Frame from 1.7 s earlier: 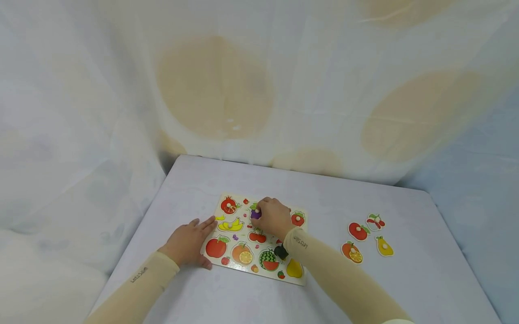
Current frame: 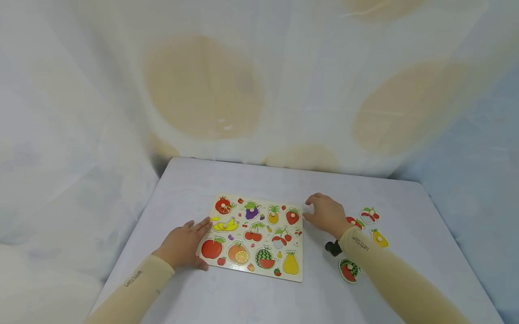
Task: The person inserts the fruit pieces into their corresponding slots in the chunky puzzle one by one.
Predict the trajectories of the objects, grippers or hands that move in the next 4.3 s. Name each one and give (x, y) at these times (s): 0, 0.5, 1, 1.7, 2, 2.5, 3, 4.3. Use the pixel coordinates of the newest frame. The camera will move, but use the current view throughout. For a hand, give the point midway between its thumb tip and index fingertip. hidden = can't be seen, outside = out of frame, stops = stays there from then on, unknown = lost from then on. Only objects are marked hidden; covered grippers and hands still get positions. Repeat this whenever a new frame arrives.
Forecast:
red apple puzzle piece: (354, 223) (354, 223) (354, 223) (353, 225) (353, 225) (351, 224) (331, 217) (258, 225)
right hand: (307, 210) (340, 218) (355, 230) (353, 229) (353, 230) (352, 228) (331, 220) (258, 228)

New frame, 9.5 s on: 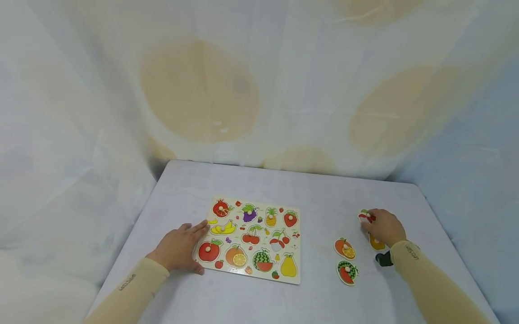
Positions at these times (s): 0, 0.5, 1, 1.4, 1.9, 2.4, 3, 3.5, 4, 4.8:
red and white lychee puzzle piece: (367, 216) (366, 216) (360, 213) (338, 213) (306, 225) (285, 236) (279, 241) stops
right hand: (367, 220) (367, 220) (359, 218) (338, 217) (305, 230) (285, 240) (277, 244) (276, 245) (278, 244) (326, 228)

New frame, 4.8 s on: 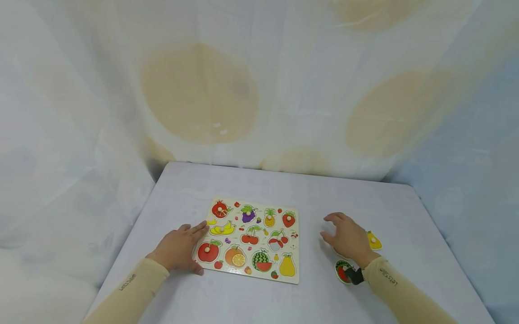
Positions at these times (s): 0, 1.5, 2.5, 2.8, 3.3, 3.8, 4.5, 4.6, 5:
yellow pear puzzle piece: (374, 241) (367, 240) (367, 239) (366, 239) (345, 233) (309, 248) (291, 265) stops
right hand: (324, 228) (365, 242) (367, 242) (366, 241) (344, 236) (307, 250) (289, 268) (288, 269) (285, 270)

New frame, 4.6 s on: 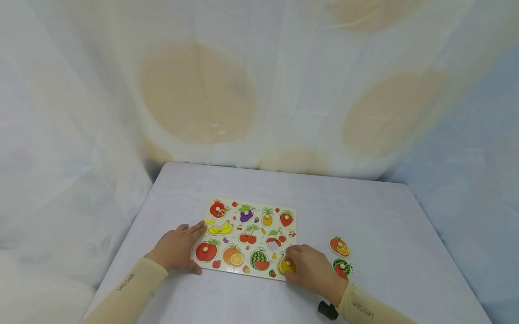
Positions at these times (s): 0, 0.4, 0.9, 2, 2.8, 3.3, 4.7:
orange fruit puzzle piece: (340, 246) (340, 246) (340, 246) (339, 245) (339, 245) (340, 243) (243, 249)
right hand: (286, 267) (283, 269) (282, 269) (339, 247) (338, 248) (339, 246) (243, 251)

